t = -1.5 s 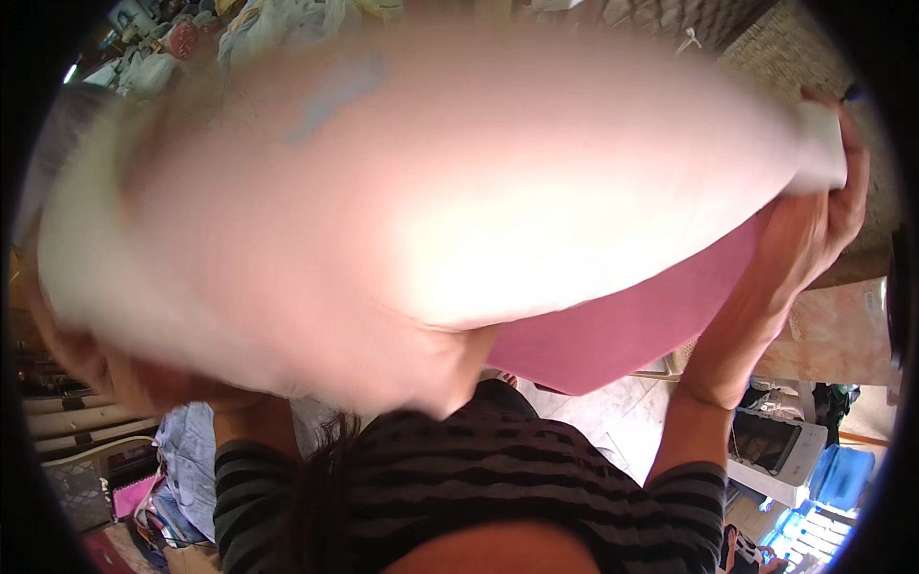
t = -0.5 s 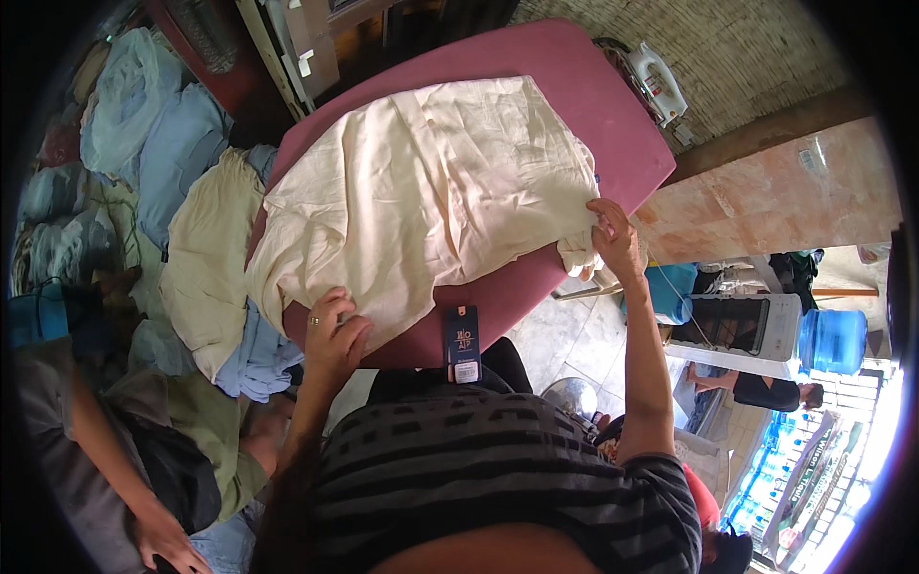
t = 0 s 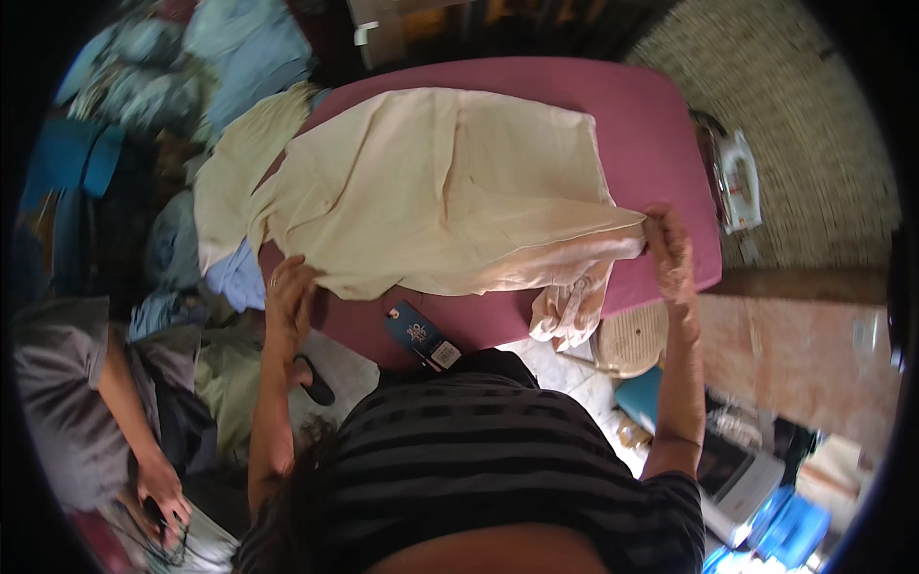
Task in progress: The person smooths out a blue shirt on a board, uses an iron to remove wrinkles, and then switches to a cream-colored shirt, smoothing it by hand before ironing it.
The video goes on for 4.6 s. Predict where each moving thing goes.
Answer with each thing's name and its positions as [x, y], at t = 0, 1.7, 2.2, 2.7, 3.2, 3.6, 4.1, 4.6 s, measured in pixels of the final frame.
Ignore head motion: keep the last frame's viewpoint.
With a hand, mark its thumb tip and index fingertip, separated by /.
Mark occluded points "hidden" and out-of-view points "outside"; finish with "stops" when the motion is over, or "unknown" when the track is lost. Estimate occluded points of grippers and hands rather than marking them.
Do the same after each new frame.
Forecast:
cream-colored shirt: [438, 194] [95, 405] [486, 192] [536, 187] [486, 205] [475, 194] [450, 197] [461, 188]
left hand: [311, 285]/[313, 277] outside [616, 337]/[625, 326] [674, 308]/[683, 283] [367, 264]/[331, 242] [326, 190]/[295, 179] [297, 192]/[285, 175] [292, 193]/[280, 177]

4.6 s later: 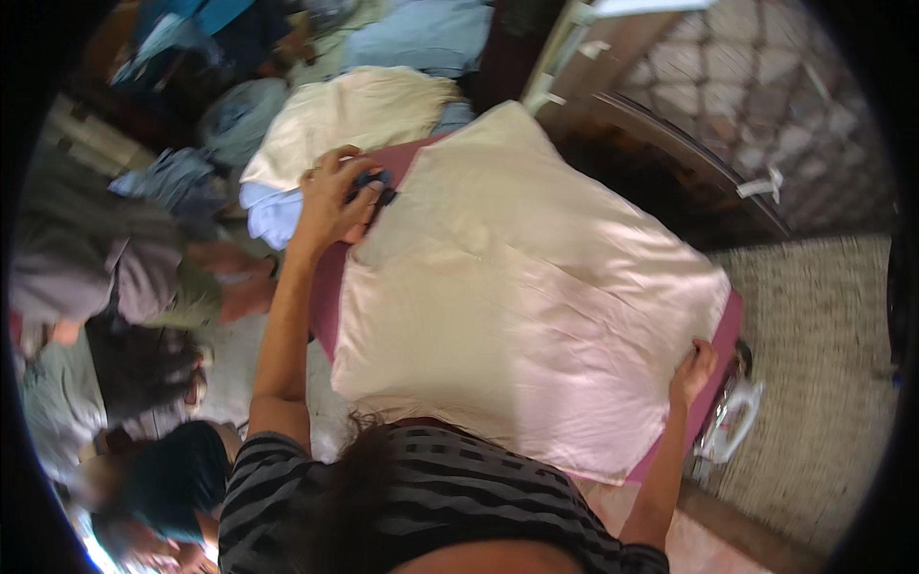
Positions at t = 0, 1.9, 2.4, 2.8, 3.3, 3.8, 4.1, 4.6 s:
cream-colored shirt: [524, 294] [536, 323] [553, 319] [573, 327] [583, 325] [568, 335] stops
white electric iron: [729, 419] [729, 419] [729, 419] [729, 419] [729, 419] [734, 422] [688, 429] [687, 403]
left hand: [377, 190]/[375, 165] [337, 307]/[316, 324] [427, 181]/[399, 155] [496, 195]/[489, 169] [644, 398]/[663, 369] [642, 388]/[660, 355] [623, 362]/[639, 328] [583, 326]/[593, 289]
right hand: [693, 350]/[696, 339] [627, 461]/[640, 446] [675, 385]/[684, 381] [698, 336]/[700, 339] [745, 403]/[755, 401] [747, 403]/[739, 408] [699, 412]/[704, 408] [694, 379]/[700, 374]

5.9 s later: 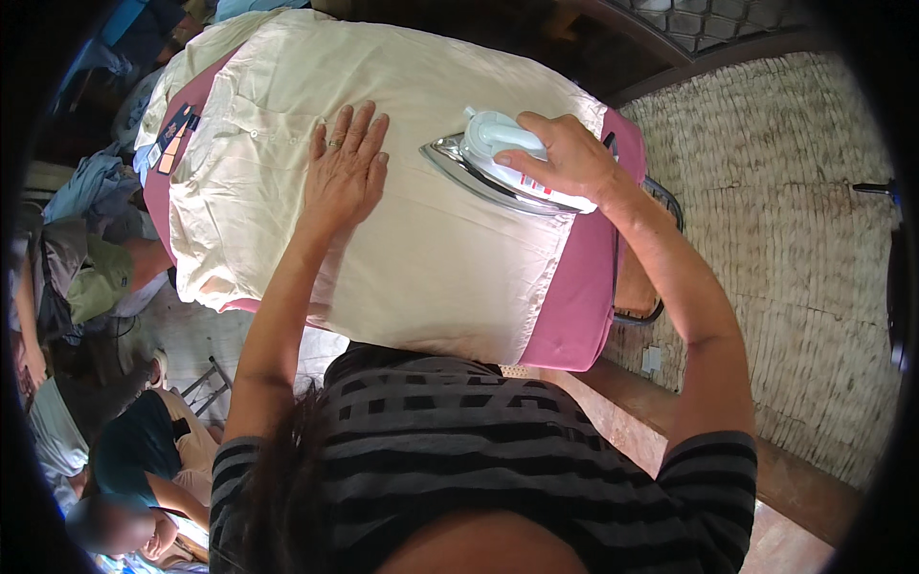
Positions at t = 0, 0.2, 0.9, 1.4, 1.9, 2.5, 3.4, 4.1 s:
white electric iron: [510, 165] [525, 163] [524, 181] [509, 191] [474, 187] [512, 297] [536, 330] [570, 241]
left hand: [381, 153]/[385, 115] [382, 154]/[386, 115] [380, 154]/[387, 117] [372, 145]/[375, 107] [385, 150]/[384, 113] [467, 206]/[485, 163] [469, 218]/[489, 176] [443, 201]/[454, 156]
right hand: [505, 158]/[527, 144] [513, 159]/[533, 145] [535, 187]/[556, 167] [497, 155]/[517, 161] [494, 146]/[501, 167] [545, 279]/[547, 292] [564, 325]/[563, 331] [584, 219]/[592, 223]

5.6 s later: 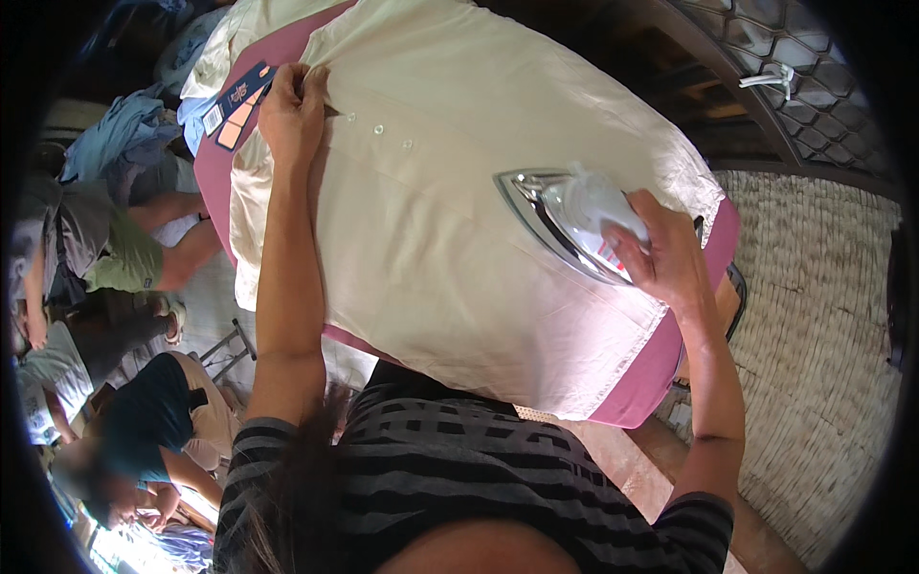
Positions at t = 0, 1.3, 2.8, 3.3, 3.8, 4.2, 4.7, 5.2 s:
cream-colored shirt: [459, 215] [446, 207] [475, 191] [479, 199] [461, 197] stops
white electric iron: [582, 227] [527, 210] [607, 326] [624, 296] [616, 370] [650, 343] [606, 296] [535, 228]
left hand: [325, 70]/[312, 75] [337, 61]/[325, 66] [332, 62]/[317, 67] [342, 70]/[318, 54] [561, 277]/[587, 233] [565, 279]/[589, 234] [553, 356]/[575, 306] outside
right hand: [602, 231]/[624, 211] [532, 191]/[551, 180] [630, 314]/[636, 319] [637, 300]/[646, 288] [652, 364]/[639, 374] [688, 329]/[675, 338] [626, 283]/[632, 276] [540, 197]/[556, 192]

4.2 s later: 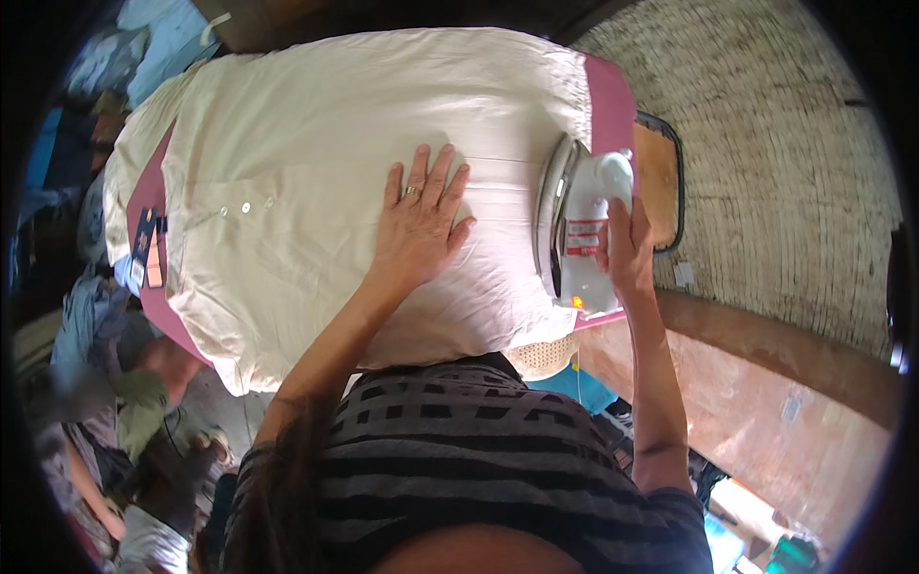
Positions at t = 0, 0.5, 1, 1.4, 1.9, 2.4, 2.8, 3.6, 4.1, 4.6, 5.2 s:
cream-colored shirt: [366, 201] [366, 201] [366, 201] [366, 201] [361, 200] [351, 221] [364, 210] [368, 187] [370, 195] [359, 200] [381, 189]
white electric iron: [586, 230] [503, 212] [388, 198] [366, 210] [345, 234] [315, 258] [262, 291] [486, 260] [416, 150] [292, 112] [361, 105]
left hand: [470, 219]/[465, 168] [455, 296]/[447, 242] outside [192, 279]/[181, 270] [195, 230]/[194, 234] [182, 269]/[169, 273] [177, 272]/[177, 278] [279, 240]/[242, 217] [171, 135]/[167, 144] [183, 145]/[172, 156] [257, 171]/[220, 151]
right hand: [614, 196]/[610, 211] [507, 190]/[517, 180] [368, 173]/[389, 158] [363, 196]/[377, 175] [340, 226]/[346, 203] [305, 258]/[318, 236] [240, 291]/[255, 266] [497, 256]/[503, 239] [413, 129]/[434, 119] [282, 94]/[303, 79] [336, 90]/[370, 82]

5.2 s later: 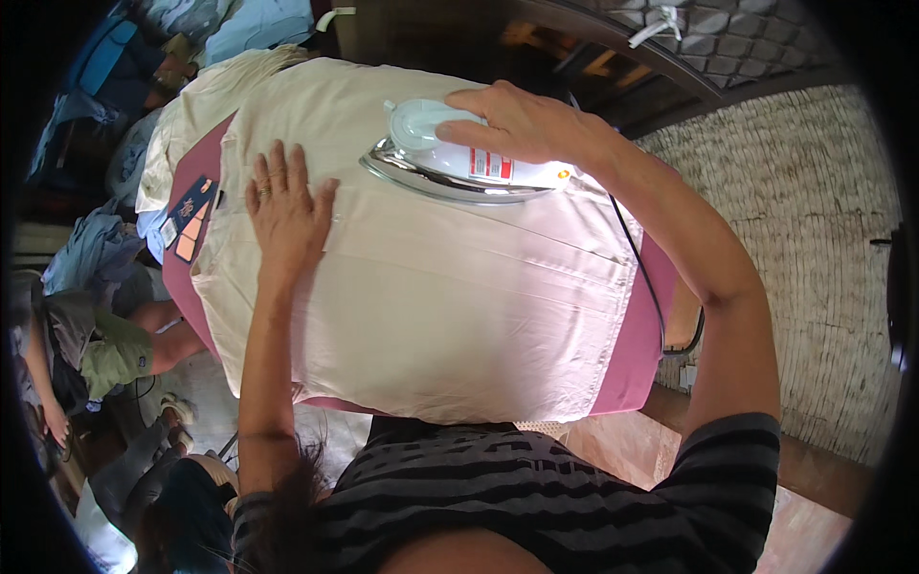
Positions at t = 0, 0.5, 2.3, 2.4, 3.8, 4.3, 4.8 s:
cream-colored shirt: [424, 251] [424, 251] [424, 251] [424, 251] [466, 251] [477, 260] [455, 258]
white electric iron: [459, 155] [593, 204] [691, 307] [692, 306] [706, 317] stops
left hand: [326, 180]/[293, 145] [513, 310]/[513, 253] [594, 239]/[611, 247] [595, 238]/[611, 246] [666, 282]/[675, 282] [654, 274]/[670, 261] [361, 77]/[349, 65]
right hand: [444, 132]/[471, 134] [595, 190]/[599, 189] [718, 284]/[709, 300] [717, 284]/[709, 298] [619, 396]/[628, 399] [651, 368]/[662, 357] [485, 93]/[498, 82]

